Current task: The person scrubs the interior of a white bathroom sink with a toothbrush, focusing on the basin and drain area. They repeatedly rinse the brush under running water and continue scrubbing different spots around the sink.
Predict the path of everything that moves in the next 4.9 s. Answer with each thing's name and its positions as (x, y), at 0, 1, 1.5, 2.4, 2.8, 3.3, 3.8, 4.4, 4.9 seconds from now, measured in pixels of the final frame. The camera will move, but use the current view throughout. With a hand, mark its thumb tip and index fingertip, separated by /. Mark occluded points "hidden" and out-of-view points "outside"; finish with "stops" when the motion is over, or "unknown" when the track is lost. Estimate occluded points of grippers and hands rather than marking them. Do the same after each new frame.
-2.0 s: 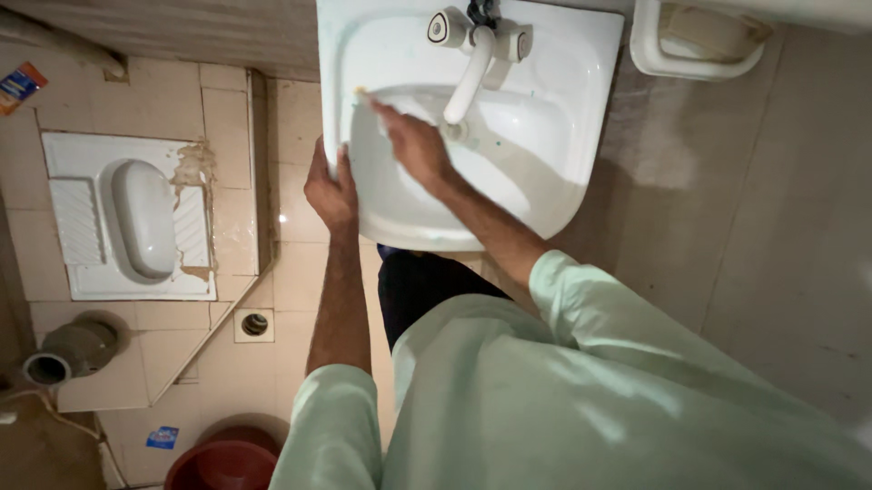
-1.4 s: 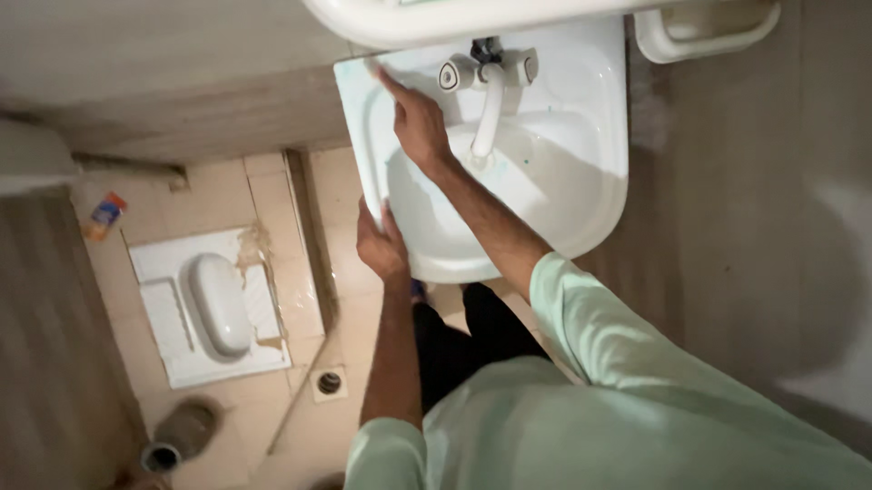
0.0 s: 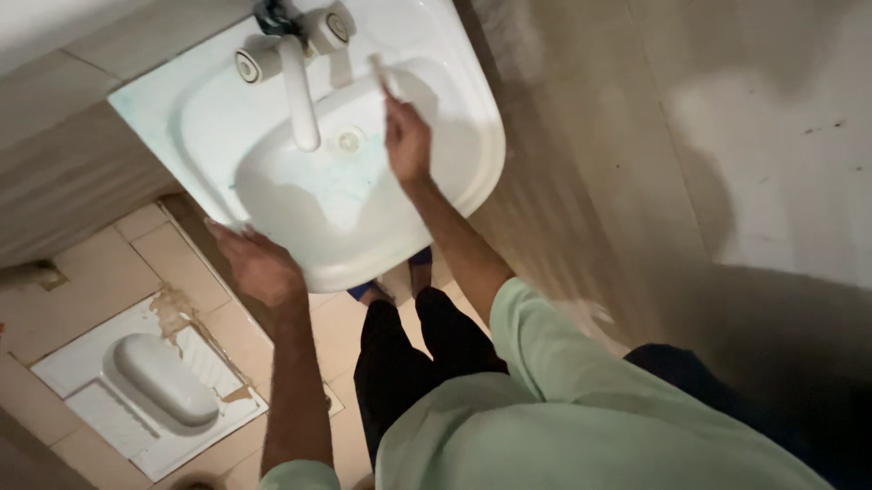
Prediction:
toothbrush with orange bristles: (386, 87) (415, 103) (417, 130) (432, 165) (428, 187) (411, 166) (385, 143) (332, 151) (306, 167)
left hand: (248, 230)/(205, 220) (246, 234)/(211, 231) (248, 239)/(213, 239) (246, 237)/(212, 234) (247, 240)/(213, 237) (237, 237)/(200, 234) (244, 245)/(203, 229) (244, 258)/(201, 230) (251, 260)/(210, 232)
right hand: (391, 113)/(384, 90) (428, 113)/(407, 102) (421, 137)/(411, 137) (438, 172)/(421, 175) (425, 183)/(416, 186) (422, 176)/(399, 175) (397, 155)/(378, 149) (341, 162)/(317, 145) (323, 177)/(294, 173)

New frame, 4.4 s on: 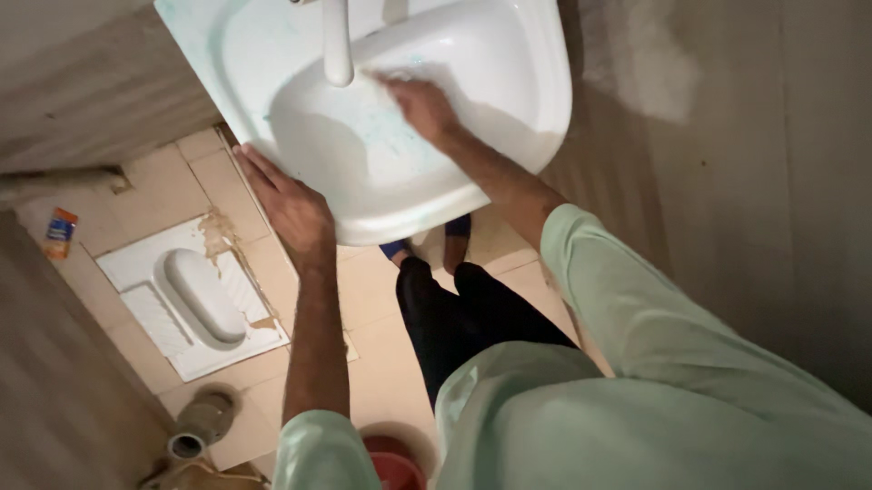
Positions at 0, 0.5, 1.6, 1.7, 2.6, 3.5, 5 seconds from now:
toothbrush with orange bristles: (387, 83) (358, 97) (383, 62) (375, 61) (366, 81) (371, 81) (362, 69)
right hand: (395, 97)/(372, 73) (374, 112)/(345, 102) (394, 67)/(377, 63) (392, 63)/(371, 57) (369, 84)/(373, 79) (374, 83)/(378, 78) (378, 81)/(379, 78)

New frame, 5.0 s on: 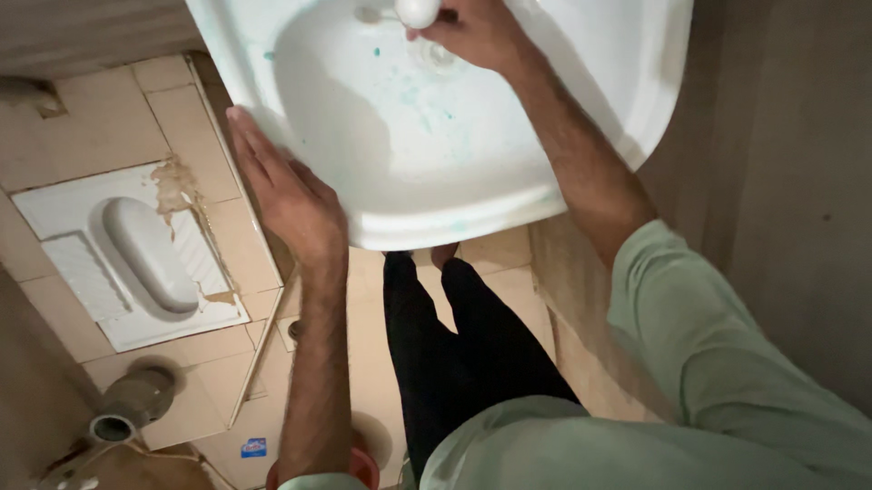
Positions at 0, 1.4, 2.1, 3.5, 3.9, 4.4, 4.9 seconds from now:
toothbrush with orange bristles: (399, 18) (367, 41) (377, 18) (354, 42) (328, 57) (306, 53) (297, 66)
left hand: (283, 152)/(238, 112) (283, 152)/(241, 114) (280, 154)/(235, 117) (282, 153)/(240, 116) (298, 160)/(296, 117) stops
right hand: (417, 38)/(418, 34) (371, 49)/(380, 47) (373, 25)/(387, 17) (355, 51)/(364, 45) (332, 71)/(339, 71) (315, 63)/(327, 64) (307, 72)/(323, 64)

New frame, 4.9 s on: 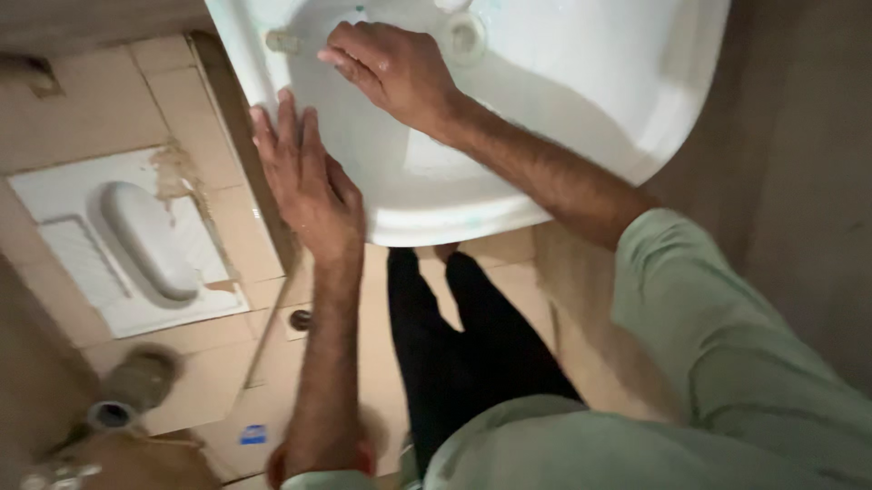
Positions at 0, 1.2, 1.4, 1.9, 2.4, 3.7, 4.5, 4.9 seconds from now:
toothbrush with orange bristles: (317, 52) (353, 34) (358, 109) (404, 8) outside (489, 4) outside outside
left hand: (317, 156)/(314, 110) (302, 151)/(265, 105) (302, 149)/(265, 103) (304, 153)/(268, 101) (318, 112)/(277, 47) outside outside (438, 32)/outside
right hand: (328, 59)/(344, 51) (355, 56)/(353, 51) (367, 108)/(363, 106) (410, 14)/(426, 2) outside outside/(519, 10) outside/(517, 17) outside/(518, 3)

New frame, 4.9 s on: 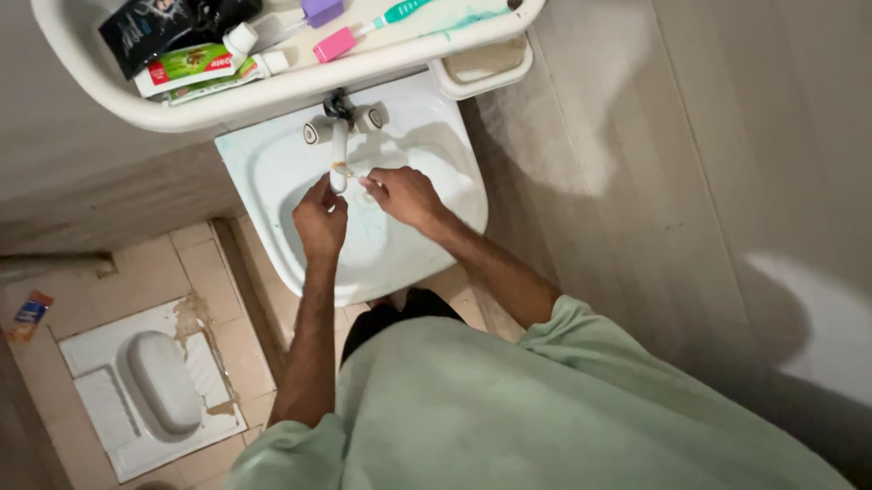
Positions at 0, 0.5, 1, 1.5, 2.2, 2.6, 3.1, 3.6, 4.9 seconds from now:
toothbrush with orange bristles: (360, 176) (360, 189) (360, 165) (372, 211) (394, 147) (369, 165) (338, 153) (321, 160) (388, 268)
left hand: (340, 200)/(328, 173) (341, 197)/(323, 180) (332, 211)/(326, 192) (324, 212)/(327, 195) (355, 187)/(338, 167) (351, 185)/(335, 171) (337, 186)/(327, 179) (332, 190)/(320, 183) (320, 307)/(288, 297)
right hand: (366, 182)/(373, 184) (365, 192)/(370, 191) (359, 170)/(369, 175) (375, 215)/(377, 210) (401, 153)/(392, 163) (375, 172)/(373, 178) (333, 156)/(338, 169) (316, 158)/(333, 175) (388, 269)/(398, 276)

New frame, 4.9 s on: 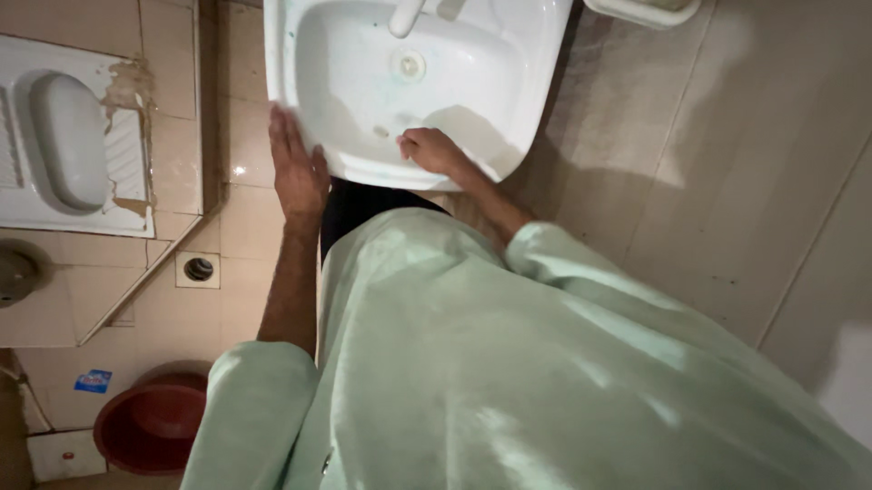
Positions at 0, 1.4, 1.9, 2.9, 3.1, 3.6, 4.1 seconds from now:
toothbrush with orange bristles: (402, 139) (436, 190) (456, 187) (473, 189) (458, 190) (513, 165) (520, 139)
left hand: (319, 145)/(286, 114) (394, 212)/(397, 180) (393, 213)/(398, 172) (398, 215)/(403, 173) (399, 215)/(403, 173) (399, 215)/(403, 173) (406, 208)/(414, 166)
right hand: (402, 140)/(407, 153) (433, 206)/(430, 200) (449, 198)/(446, 195) (467, 197)/(460, 199) (461, 200)/(454, 198) (513, 176)/(511, 179) (518, 147)/(517, 153)

